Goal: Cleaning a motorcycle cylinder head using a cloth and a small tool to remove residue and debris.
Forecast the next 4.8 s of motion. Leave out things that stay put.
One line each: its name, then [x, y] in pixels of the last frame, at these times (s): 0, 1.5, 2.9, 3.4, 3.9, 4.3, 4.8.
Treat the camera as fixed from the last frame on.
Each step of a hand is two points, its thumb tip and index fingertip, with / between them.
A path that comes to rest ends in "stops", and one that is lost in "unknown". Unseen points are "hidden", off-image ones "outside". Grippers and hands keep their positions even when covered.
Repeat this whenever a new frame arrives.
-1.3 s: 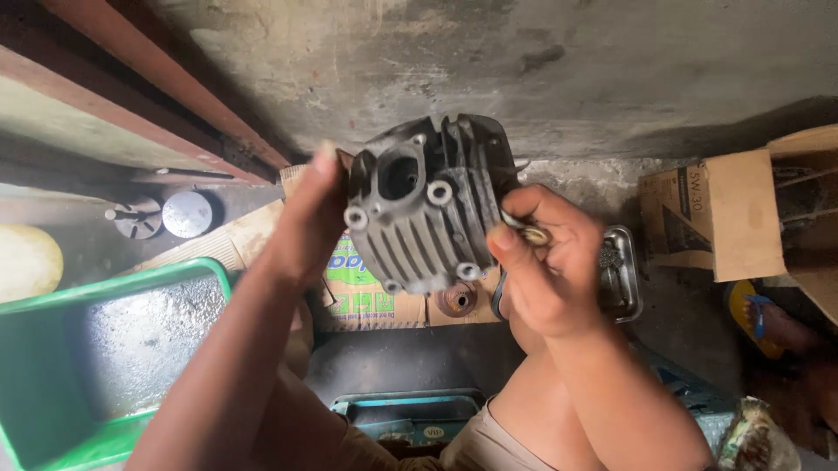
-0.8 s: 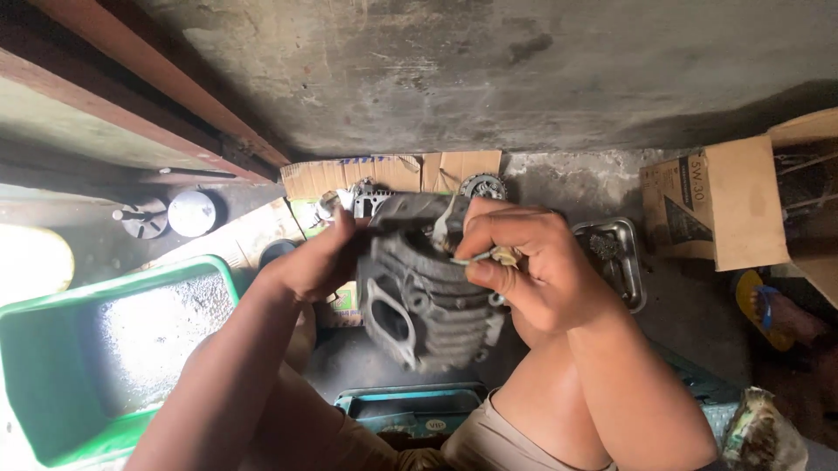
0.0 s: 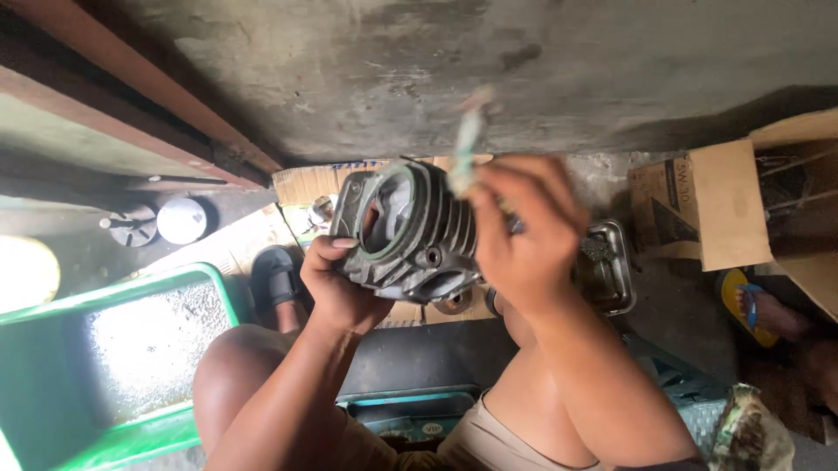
gray metal cylinder head: [409, 230] [360, 228] [361, 242] [352, 242] [352, 242] [351, 242] [360, 224]
small stained cloth: [465, 150] [467, 198] [423, 204] [410, 206] [410, 208] [410, 208] [449, 192]
left hand: [339, 249]/[382, 208] [302, 257]/[316, 209] [306, 267]/[325, 216] [302, 266]/[319, 225] [299, 265]/[318, 229] [300, 265]/[317, 230] [294, 261]/[301, 232]
right hand: [480, 180]/[476, 174] [454, 228]/[493, 177] [408, 244]/[403, 232] [401, 239]/[396, 241] [404, 237]/[392, 246] [409, 237]/[392, 247] [480, 223]/[486, 209]

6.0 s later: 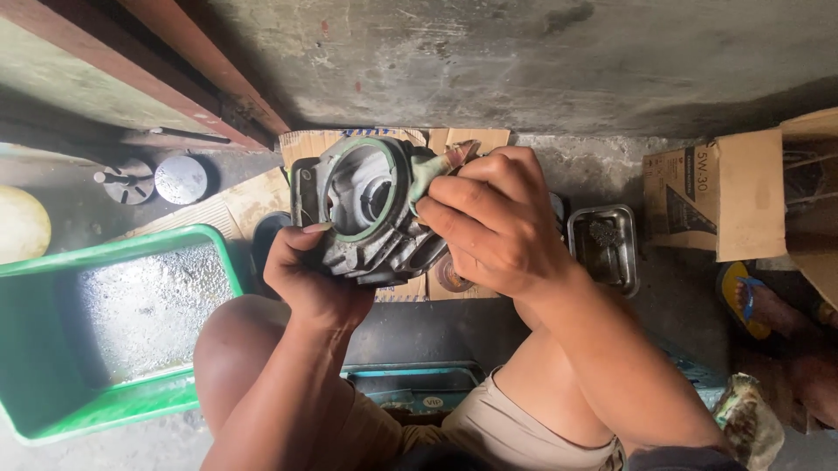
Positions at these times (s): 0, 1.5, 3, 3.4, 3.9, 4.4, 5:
gray metal cylinder head: [373, 209] [408, 211] [377, 195] [386, 196] [403, 202] [380, 188] [399, 200]
small stained cloth: [435, 169] [487, 174] [491, 166] [423, 204] [429, 187] [416, 164] [422, 170]
left hand: [317, 229]/[335, 195] [333, 248]/[364, 218] [315, 236]/[328, 176] [339, 243]/[351, 246] [377, 254]/[347, 167] [350, 236]/[353, 234] [363, 241]/[362, 213]
right hand: [440, 199]/[420, 207] [512, 168]/[486, 189] [527, 186]/[516, 180] [443, 223]/[450, 161] [449, 179]/[463, 116] [423, 197]/[433, 126] [440, 174]/[444, 112]

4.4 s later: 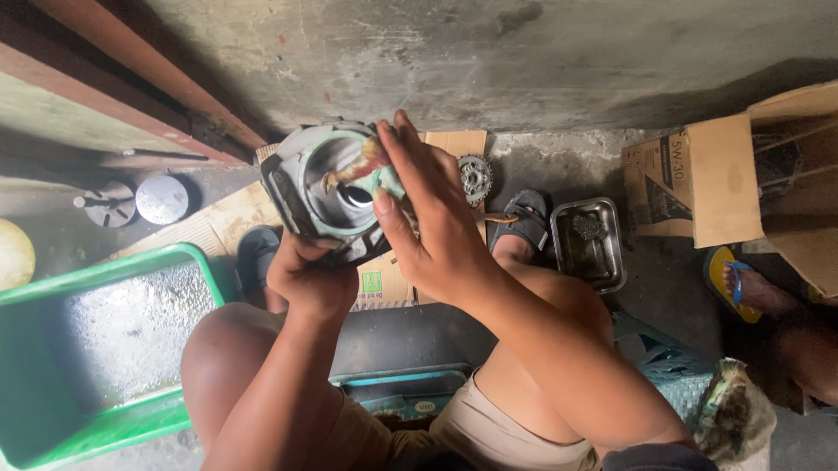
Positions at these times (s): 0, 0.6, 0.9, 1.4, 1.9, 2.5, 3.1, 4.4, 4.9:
gray metal cylinder head: [343, 194] [362, 205] [330, 192] [372, 210] [393, 210] [412, 206] [421, 221] [379, 215] [375, 222]
small stained cloth: [371, 167] [380, 173] [350, 186] [384, 176] [412, 185] [448, 175] [470, 189] [427, 188] [430, 201]
left hand: [321, 244]/[323, 241] [332, 247]/[329, 220] [314, 235]/[312, 210] [347, 259]/[340, 193] [374, 270]/[351, 178] [309, 194]/[300, 149] [297, 171]/[367, 179] [294, 231]/[304, 168] [291, 239]/[293, 164]
right hand: [381, 199]/[385, 130] [396, 176]/[398, 116] [384, 208]/[386, 140] [395, 170]/[400, 115] [419, 190]/[400, 133] [451, 179]/[423, 127] [455, 208]/[458, 133] [467, 167]/[472, 171] [449, 204]/[473, 219]

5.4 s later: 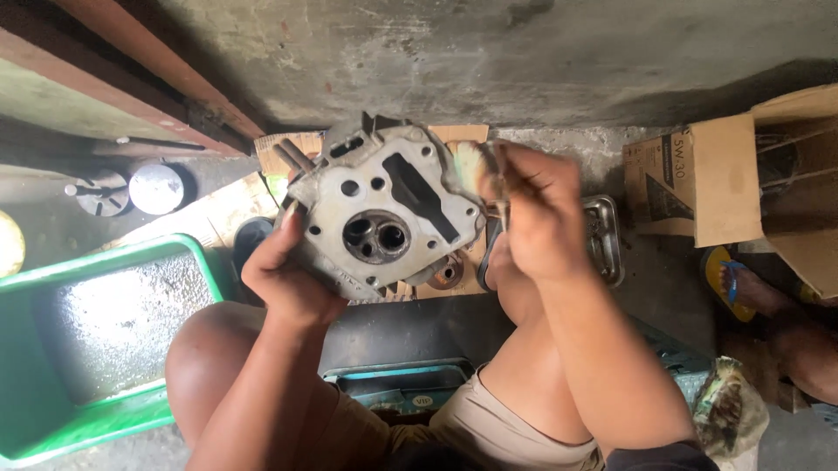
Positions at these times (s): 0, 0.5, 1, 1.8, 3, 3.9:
gray metal cylinder head: [382, 209] [379, 213] [378, 207] [354, 213] [377, 214] [378, 210]
small stained cloth: [479, 173] [460, 185] [469, 189] [437, 196] [462, 188] [452, 184]
left hand: [287, 202]/[327, 175] [310, 213]/[300, 140] [281, 198]/[319, 162] [284, 232]/[256, 155] [295, 220]/[285, 156] [298, 220]/[281, 155]
right hand: [482, 158]/[475, 203] [445, 191]/[456, 201] [463, 188]/[454, 173] [446, 168]/[427, 180] [463, 180]/[449, 163] [453, 158]/[454, 166]

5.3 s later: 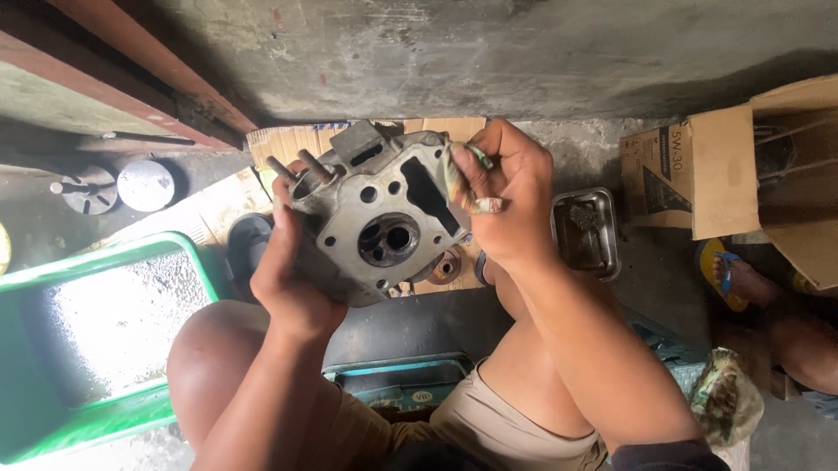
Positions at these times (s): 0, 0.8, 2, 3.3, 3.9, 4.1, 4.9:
gray metal cylinder head: [382, 213] [383, 209] [383, 211] [374, 199] stops
small stained cloth: [463, 179] [465, 177] [459, 180] [451, 150] [443, 144] [451, 149] [462, 141]
left hand: [278, 198]/[317, 156] [288, 200]/[312, 166] [311, 199]/[307, 137] [311, 196]/[310, 159] [296, 189]/[304, 151] [294, 194]/[304, 156] [287, 187]/[295, 138]
right hand: [454, 149]/[456, 168] [451, 148]/[455, 159] [440, 187]/[449, 157] [455, 139]/[454, 148] [429, 140]/[437, 127] [436, 142]/[442, 135] [464, 125]/[453, 127]

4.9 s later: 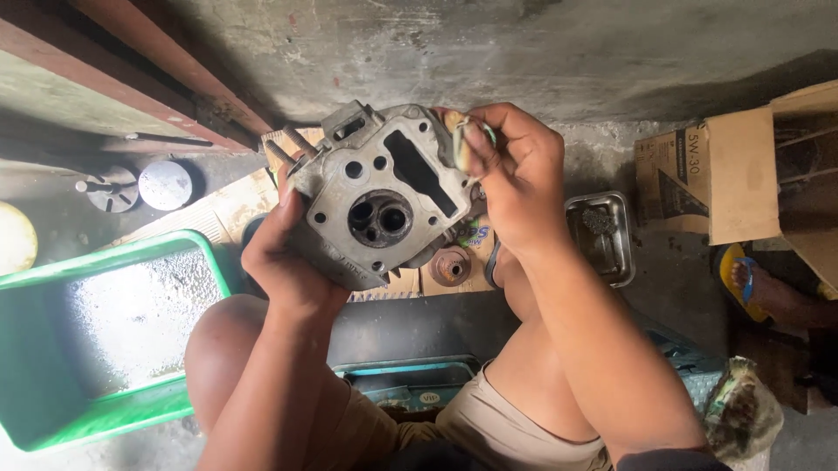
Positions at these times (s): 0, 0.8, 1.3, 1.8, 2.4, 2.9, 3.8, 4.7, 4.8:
gray metal cylinder head: [380, 194] [386, 202] [396, 208] [379, 199] [377, 201] [387, 208] [368, 195] [380, 203] [386, 204]
small stained cloth: [466, 141] [476, 154] [490, 144] [472, 170] [472, 158] [475, 149] [460, 152] [464, 154] [465, 144]
left hand: [293, 187]/[303, 139] [316, 204]/[319, 159] [308, 205]/[326, 157] [294, 192]/[300, 136] [305, 207]/[282, 140] [315, 207]/[322, 156] [277, 193]/[314, 160] [306, 209]/[311, 152] [304, 208]/[318, 154]
right hand: [468, 125]/[458, 128] [465, 128]/[462, 155] [498, 106]/[486, 150] [451, 173]/[460, 145] [456, 131]/[457, 170] [468, 109]/[457, 168] [469, 182]/[457, 141] [453, 140]/[474, 168] [458, 121]/[483, 166]

